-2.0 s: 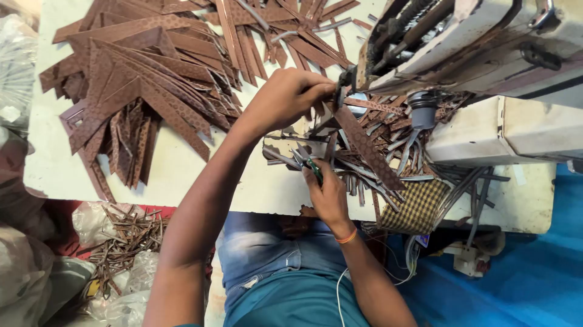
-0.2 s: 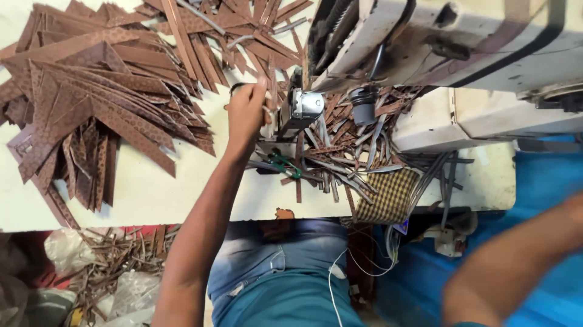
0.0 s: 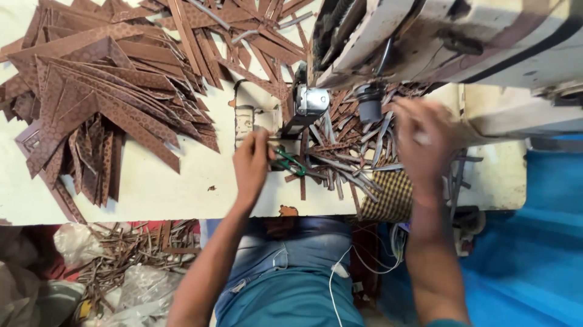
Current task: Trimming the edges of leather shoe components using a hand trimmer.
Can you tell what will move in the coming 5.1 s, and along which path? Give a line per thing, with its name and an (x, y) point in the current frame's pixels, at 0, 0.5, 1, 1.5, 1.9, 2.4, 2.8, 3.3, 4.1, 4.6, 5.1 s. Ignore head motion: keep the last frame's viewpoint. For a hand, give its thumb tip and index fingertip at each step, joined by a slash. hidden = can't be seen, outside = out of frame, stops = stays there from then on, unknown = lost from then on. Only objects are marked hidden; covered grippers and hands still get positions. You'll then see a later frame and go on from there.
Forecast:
V-shaped brown leather piece: (85, 96) (85, 96) (85, 96) (93, 127) (294, 199) (293, 191) (293, 183) (289, 186) (311, 221) stops
thin grey-brown strip: hidden hidden (301, 165) (309, 181) (299, 191) (296, 197) (295, 198) (292, 198) (306, 200) stops
left hand: (262, 132)/(273, 135) (291, 172)/(290, 162) (250, 167)/(253, 158) (110, 126)/(95, 122) (293, 202)/(293, 197) (290, 192)/(293, 184) (285, 186)/(289, 175) (284, 188)/(286, 175) (306, 226)/(306, 212) (304, 223)/(303, 212) (303, 222)/(303, 209)
right hand: (415, 116)/(418, 113) (356, 115)/(360, 113) (301, 192)/(298, 184) (309, 194)/(305, 188) (305, 207)/(297, 195) (303, 213)/(301, 201) (311, 232)/(303, 226) (305, 235)/(300, 227) (314, 207)/(313, 199) (311, 206)/(318, 191) (311, 203)/(317, 191)

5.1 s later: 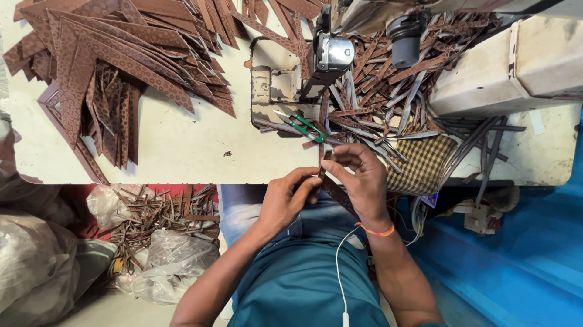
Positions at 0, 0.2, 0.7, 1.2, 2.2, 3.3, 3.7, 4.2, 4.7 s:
V-shaped brown leather piece: (325, 182) (328, 185) (331, 188) (322, 147) (320, 63) (316, 55) (314, 54) (318, 43) (315, 43)
thin grey-brown strip: (323, 161) (331, 163) (330, 167) (321, 126) (313, 64) (308, 53) (305, 53) (313, 43) (305, 31)
left hand: (318, 185)/(319, 172) (316, 182)/(316, 177) (326, 189)/(319, 182) (314, 141)/(305, 133) (311, 58)/(305, 50) (302, 52)/(305, 41) (310, 59)/(304, 46) (306, 51)/(305, 27) (304, 54)/(303, 33)
right hand: (327, 165)/(334, 152) (337, 155)/(348, 142) (336, 153)/(349, 142) (317, 170)/(328, 140) (320, 84)/(330, 55) (321, 53)/(324, 46) (318, 88)/(311, 77) (339, 66)/(326, 41) (338, 67)/(329, 50)

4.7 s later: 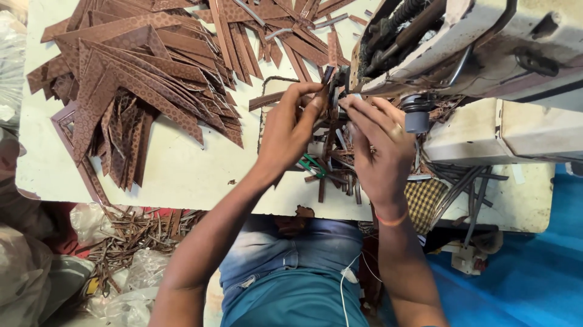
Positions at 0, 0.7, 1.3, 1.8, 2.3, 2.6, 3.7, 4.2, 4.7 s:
green thread snips: (311, 164) (300, 162) (306, 142) (302, 141) (300, 161) stops
V-shaped brown leather piece: (334, 100) (327, 99) (324, 99) (326, 100) (326, 97) (322, 106) (334, 67) (319, 93) (319, 93)
thin grey-brown strip: (326, 89) (300, 108) (287, 105) hidden hidden hidden hidden hidden hidden
left hand: (322, 107)/(322, 88) (305, 104)/(295, 94) (288, 109)/(288, 102) (266, 80)/(270, 68) (311, 110)/(323, 105) (326, 148)/(326, 120) (327, 60)/(328, 85) (300, 146)/(309, 149) (321, 164)/(330, 167)
right hand: (354, 124)/(349, 111) (297, 169)/(302, 153) (311, 138)/(297, 140) (299, 144)/(294, 144) (322, 160)/(330, 139) (352, 146)/(347, 110) unknown

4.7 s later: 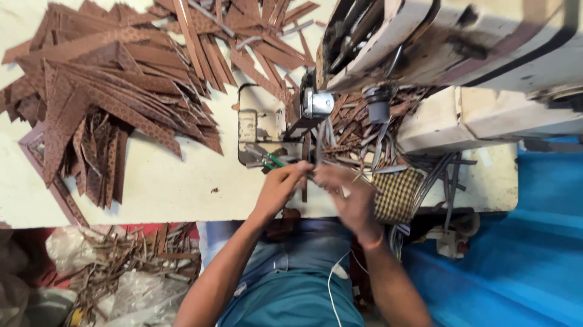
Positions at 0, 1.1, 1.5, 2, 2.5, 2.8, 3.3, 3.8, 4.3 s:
V-shaped brown leather piece: (76, 93) (93, 99) (299, 180) (305, 186) (299, 170) (310, 199) (315, 212) stops
thin grey-brown strip: (316, 173) (312, 191) (305, 166) (305, 181) (297, 186) (311, 183) (313, 191) stops
left hand: (298, 164)/(307, 167) (88, 107)/(75, 103) (286, 184)/(287, 175) (302, 186)/(303, 178) (292, 172)/(292, 164) (301, 198)/(304, 186) (309, 214)/(308, 203) (307, 212)/(307, 205) (314, 213)/(306, 207)
right hand: (325, 180)/(322, 172) (308, 199)/(307, 191) (310, 193)/(301, 187) (309, 202)/(305, 190) (308, 227)/(300, 218) (322, 204)/(320, 197) (319, 198)/(317, 191) (320, 189)/(330, 179) (318, 184)/(329, 175)

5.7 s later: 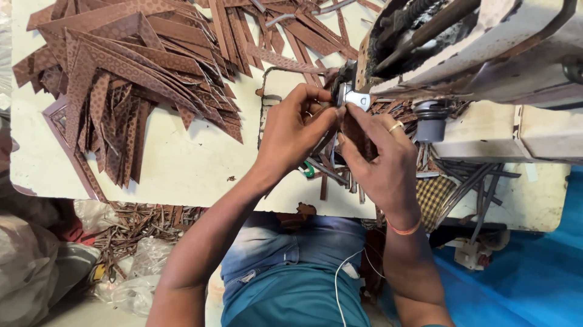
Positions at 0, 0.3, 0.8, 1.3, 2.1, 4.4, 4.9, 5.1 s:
V-shaped brown leather piece: (343, 114) (341, 110) (340, 107) (342, 98) (337, 104) (321, 50) (316, 78) (316, 78)
thin grey-brown strip: (337, 109) (335, 106) (333, 105) (338, 94) (325, 99) hidden hidden hidden
left hand: (337, 110)/(327, 99) (327, 109)/(326, 95) (334, 113)/(326, 94) (334, 109)/(331, 71) (319, 85)/(321, 75) (309, 38)/(303, 24) (300, 160)/(302, 153) (302, 161)/(303, 154)
right hand: (343, 137)/(352, 103) (339, 136)/(342, 122) (343, 139)/(340, 130) (359, 125)/(352, 102) (345, 145)/(345, 128) outside (402, 89)/(408, 93) (399, 92)/(405, 88)

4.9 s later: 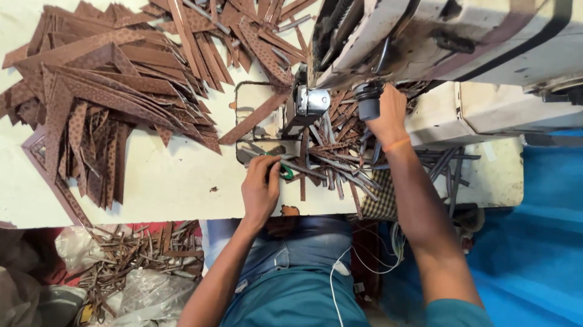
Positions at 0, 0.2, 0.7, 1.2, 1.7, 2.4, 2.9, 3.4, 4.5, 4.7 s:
V-shaped brown leather piece: (31, 145) (31, 145) (31, 145) (31, 145) outside outside (118, 100) (96, 119) (301, 187) (300, 183)
thin grey-brown strip: hidden hidden (371, 130) (304, 186) (310, 177) (303, 194) (301, 188) (309, 188) (303, 196) (303, 194)
left hand: (277, 167)/(278, 160) (278, 167)/(278, 160) (281, 170)/(283, 166) (271, 175)/(273, 167) (27, 132)/(12, 136) outside (141, 113)/(128, 101) (111, 120)/(97, 111) (300, 191)/(299, 184) (297, 186)/(300, 178)
right hand: (363, 96)/(369, 99) (360, 99)/(365, 94) (381, 128)/(369, 128) (305, 199)/(304, 183) (312, 195)/(309, 190) (307, 201)/(304, 198) (306, 203)/(304, 197) (314, 204)/(312, 196) (310, 214)/(307, 202) (315, 223)/(309, 215)

